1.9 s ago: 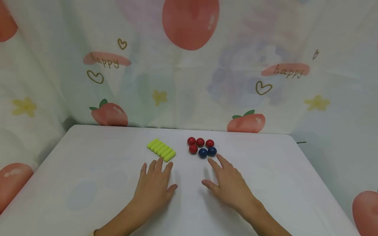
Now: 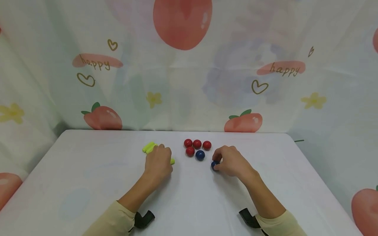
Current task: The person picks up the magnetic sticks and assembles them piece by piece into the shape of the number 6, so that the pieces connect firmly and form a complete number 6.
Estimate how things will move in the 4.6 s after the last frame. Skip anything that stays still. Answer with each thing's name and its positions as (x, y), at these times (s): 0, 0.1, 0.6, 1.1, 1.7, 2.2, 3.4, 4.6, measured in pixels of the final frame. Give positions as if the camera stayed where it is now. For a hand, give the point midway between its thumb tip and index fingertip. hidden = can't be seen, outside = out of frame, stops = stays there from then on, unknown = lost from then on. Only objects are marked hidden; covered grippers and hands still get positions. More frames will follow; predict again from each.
blue magnetic ball: (215, 165) (214, 166) (209, 168) (204, 169) stops
red magnetic ball: (190, 151) (190, 151) (190, 151) (190, 151) (190, 151) (190, 151) (190, 151) (176, 163)
yellow-green magnetic stick: (170, 161) (171, 161) (182, 166) (189, 168) stops
left hand: (173, 162) (175, 162) (190, 167) (197, 167) (200, 169) (200, 169) (198, 152) (185, 163)
right hand: (220, 165) (219, 166) (215, 167) (210, 168) stops

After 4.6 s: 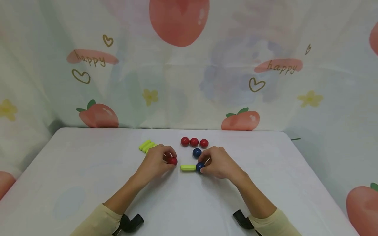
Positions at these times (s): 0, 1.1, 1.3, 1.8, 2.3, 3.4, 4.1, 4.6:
yellow-green magnetic stick: hidden hidden hidden hidden hidden (162, 153) (167, 163) (172, 173)
left hand: (182, 161) (185, 168) (185, 168) (184, 167) (175, 161) (171, 152) (176, 162) (181, 168)

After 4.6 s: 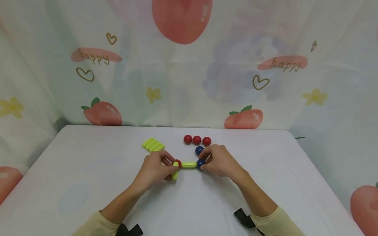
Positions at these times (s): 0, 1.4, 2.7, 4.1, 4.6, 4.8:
right hand: (206, 164) (206, 163) (207, 164) (208, 160) (206, 149) (207, 150)

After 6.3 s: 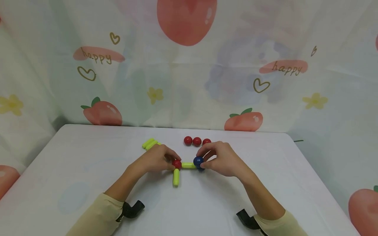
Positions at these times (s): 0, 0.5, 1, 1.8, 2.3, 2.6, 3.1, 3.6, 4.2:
blue magnetic ball: (198, 161) (188, 180) (179, 192) (176, 191) stops
left hand: (185, 164) (185, 164) (185, 165) (185, 165) (185, 165) (185, 164) (185, 163) (185, 164) (173, 153)
right hand: (206, 161) (195, 179) (187, 192) (185, 191) (191, 180) (202, 166) (208, 164) stops

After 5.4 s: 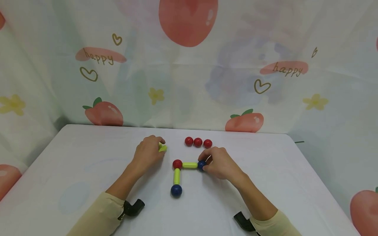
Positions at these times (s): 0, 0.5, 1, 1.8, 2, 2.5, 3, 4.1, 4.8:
yellow-green magnetic stick: (161, 149) (162, 159) (167, 181) (177, 207) stops
left hand: (171, 148) (171, 158) (178, 177) (185, 201) (184, 202) (184, 202) (183, 201) (184, 162) (186, 164)

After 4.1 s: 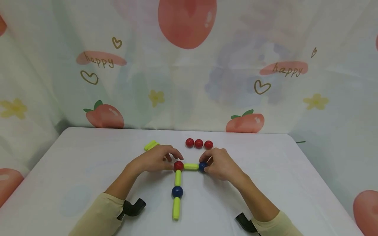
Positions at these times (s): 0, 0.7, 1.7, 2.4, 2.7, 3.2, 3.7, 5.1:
red magnetic ball: (209, 145) (209, 145) (209, 145) (210, 147) (210, 149) (210, 150) (209, 154) (182, 207)
right hand: (208, 166) (209, 166) (214, 142) (217, 146) (217, 146) (217, 147) (215, 153) (188, 207)

